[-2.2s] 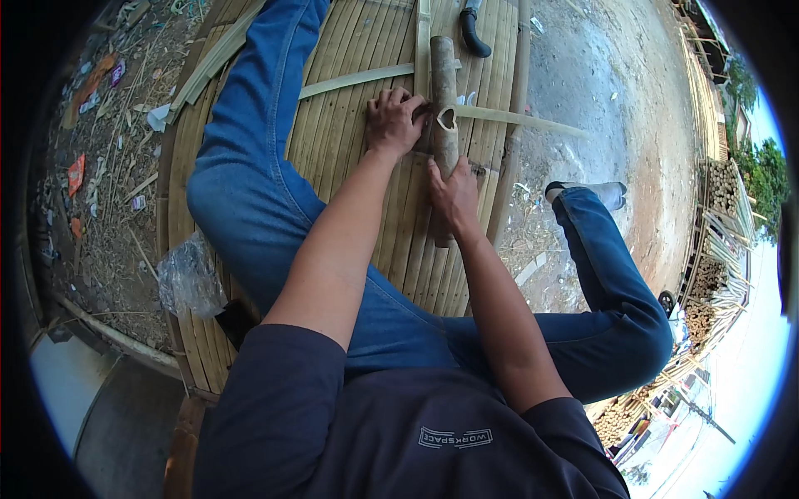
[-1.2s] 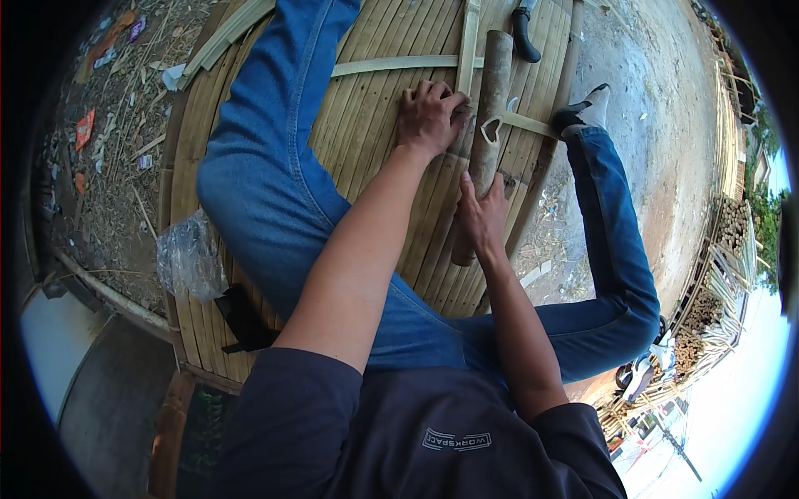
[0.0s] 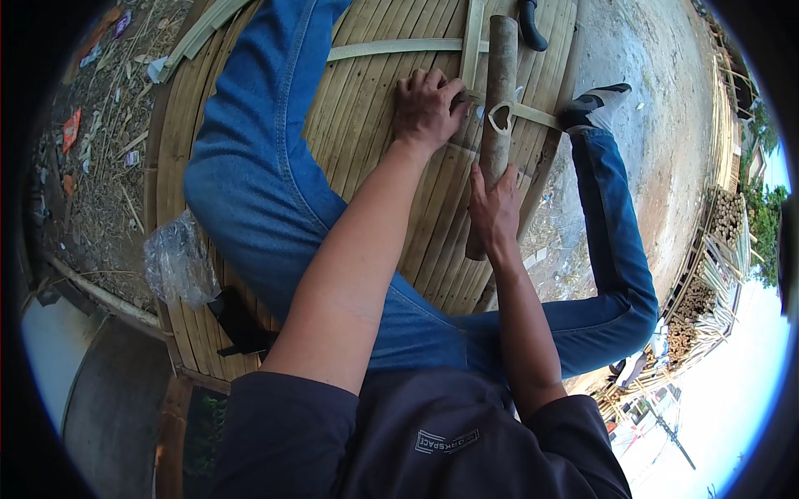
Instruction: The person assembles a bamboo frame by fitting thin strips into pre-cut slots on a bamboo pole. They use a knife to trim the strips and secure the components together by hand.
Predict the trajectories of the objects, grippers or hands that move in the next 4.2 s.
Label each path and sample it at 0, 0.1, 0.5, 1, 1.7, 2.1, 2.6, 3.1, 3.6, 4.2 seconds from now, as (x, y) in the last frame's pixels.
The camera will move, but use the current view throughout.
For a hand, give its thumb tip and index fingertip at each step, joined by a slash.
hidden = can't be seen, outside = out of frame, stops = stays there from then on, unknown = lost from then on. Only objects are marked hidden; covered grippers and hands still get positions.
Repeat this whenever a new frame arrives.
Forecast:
thick bamboo tube with a hole: (496, 136) (493, 129) (506, 123) (499, 118) (506, 119) (509, 140) (490, 144) (503, 148) (493, 138) (519, 140)
right hand: (477, 166)/(501, 172) (470, 166)/(495, 172) (477, 160)/(501, 168) (477, 153)/(504, 158) (476, 158)/(504, 160) (476, 172)/(504, 174) (474, 182)/(500, 185) (473, 182)/(500, 185) (472, 181)/(500, 182) (488, 173)/(506, 182)

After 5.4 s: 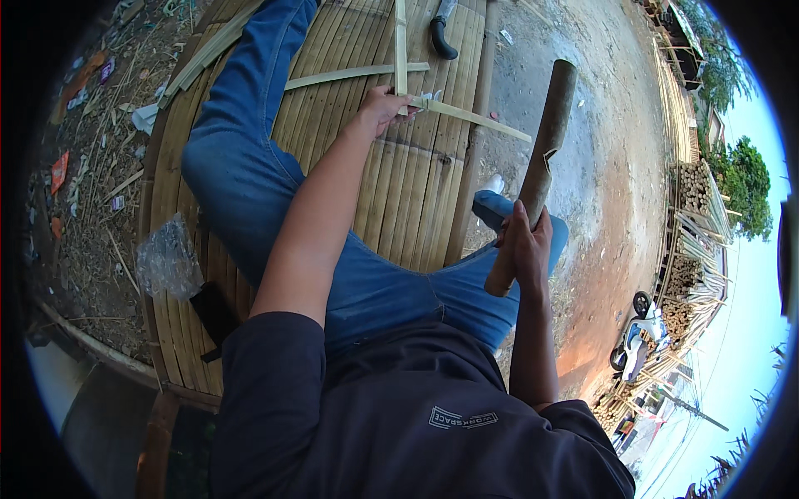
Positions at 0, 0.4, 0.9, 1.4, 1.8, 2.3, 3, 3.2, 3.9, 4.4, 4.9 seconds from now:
thick bamboo tube with a hole: (539, 175) (551, 186) (544, 160) (520, 167) (529, 174) (492, 170) (497, 168) (498, 170) (492, 174) stops
L-shaped frame of two joined bamboo strips: (416, 101) (408, 100) (410, 148) (420, 183) (427, 180) (403, 192) (403, 183) (406, 185) stops
left hand: (412, 97)/(410, 95) (401, 96)/(398, 93) (405, 139)/(407, 129) (413, 175)/(414, 159) (411, 156)/(423, 159) (398, 141)/(419, 151) (402, 140)/(423, 141) (410, 151)/(409, 127) (419, 169)/(429, 154) (426, 169)/(429, 156) (427, 169)/(429, 157)
right hand: (516, 204)/(517, 208) (527, 211)/(525, 215) (523, 187)/(529, 191) (507, 198)/(516, 200) (508, 206)/(521, 206) (485, 210)/(501, 202) (488, 209)/(499, 202) (490, 209)/(500, 203) (488, 212)/(498, 207) stops

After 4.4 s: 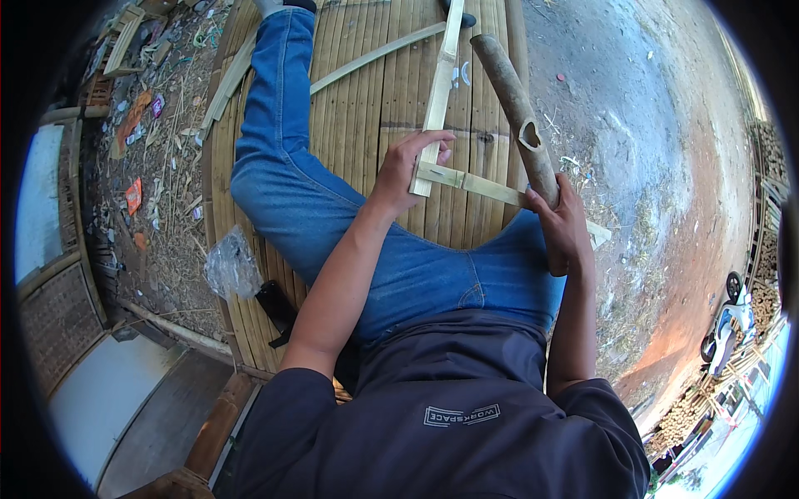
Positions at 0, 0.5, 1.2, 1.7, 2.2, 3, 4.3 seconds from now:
thick bamboo tube with a hole: (532, 147) (530, 147) (526, 148) (526, 148) (526, 148) (553, 136) (624, 106)
L-shaped frame of two joined bamboo strips: (439, 175) (440, 174) (440, 175) (441, 176) (441, 177) (455, 162) (540, 134)
right hand: (532, 192)/(546, 185) (531, 192)/(546, 184) (528, 192)/(544, 187) (528, 191)/(543, 188) (527, 191)/(543, 187) (550, 183)/(562, 178) (644, 152)/(627, 132)

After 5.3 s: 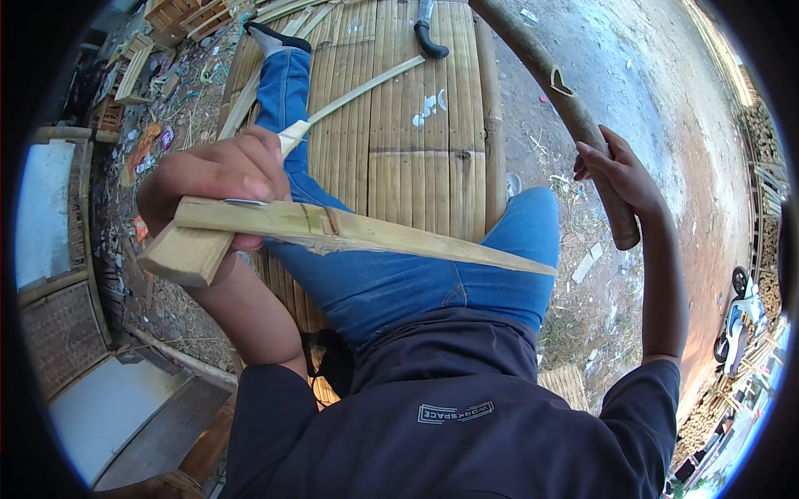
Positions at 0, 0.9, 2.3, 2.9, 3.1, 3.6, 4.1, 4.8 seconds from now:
thick bamboo tube with a hole: (574, 110) (416, 135) (420, 128) stops
L-shaped frame of two joined bamboo strips: (268, 220) (176, 214) (361, 160) (375, 169) (383, 177) (388, 181) (391, 185) (392, 187)
left hand: (262, 262)/(242, 192) (144, 225)/(144, 200) (347, 160)/(348, 160) (355, 162)/(354, 164) (362, 169)/(361, 172) (358, 167)/(369, 176) (363, 173)/(374, 179) (367, 181)/(373, 185)
right hand: (577, 145)/(574, 145) (446, 159)/(450, 132) (497, 209)/(496, 217) (498, 225)/(495, 233) (503, 235)/(495, 242) (502, 240)/(496, 243) (499, 238)/(496, 241) (499, 234)/(496, 236)

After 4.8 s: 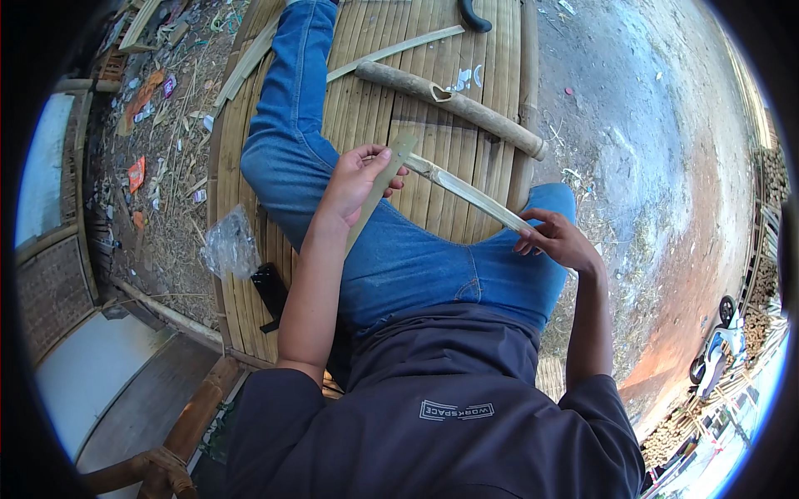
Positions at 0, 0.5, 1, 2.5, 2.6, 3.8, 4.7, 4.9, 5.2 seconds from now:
left hand: (388, 152)/(394, 156) (391, 152)/(394, 154) (400, 157)/(400, 158) (405, 156)/(410, 165) (404, 156)/(410, 164) (402, 156)/(404, 158) stops
right hand: (521, 229)/(516, 229) (523, 226)/(518, 230) (528, 221)/(523, 220) (526, 219)/(524, 214) (526, 219)/(523, 214) (534, 205)/(533, 206) (556, 195)/(550, 195) (555, 195)/(550, 195) (548, 188)/(545, 188)

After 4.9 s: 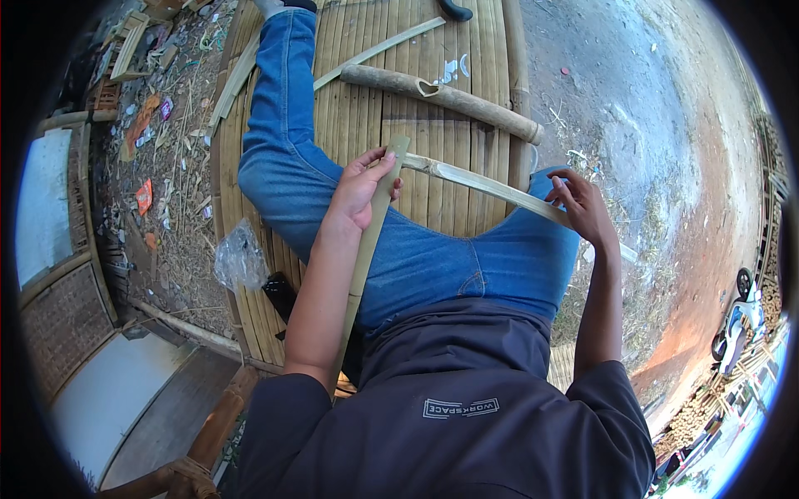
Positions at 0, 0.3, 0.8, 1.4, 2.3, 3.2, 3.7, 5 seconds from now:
L-shaped frame of two joined bamboo strips: (413, 161) (414, 161) (421, 164) (430, 170) (429, 174) (311, 124) (280, 178) (242, 319)
single thin bamboo strip: (372, 52) (372, 52) (372, 52) (382, 57) (523, 22) (637, 54) (392, 65) (360, 62)
left hand: (392, 154)/(394, 152) (394, 154)/(394, 151) (400, 157)/(401, 153) (408, 162)/(410, 159) (395, 165)/(402, 151) (258, 133)/(271, 103) (181, 128)/(246, 94) (140, 284)/(160, 219)
right hand: (555, 179)/(551, 179) (547, 173)/(545, 173) (400, 48)/(393, 32) (399, 48)/(389, 39) (607, 108)/(609, 89) (597, 173)/(603, 161) (435, 209)/(449, 175) (391, 264)/(410, 201)

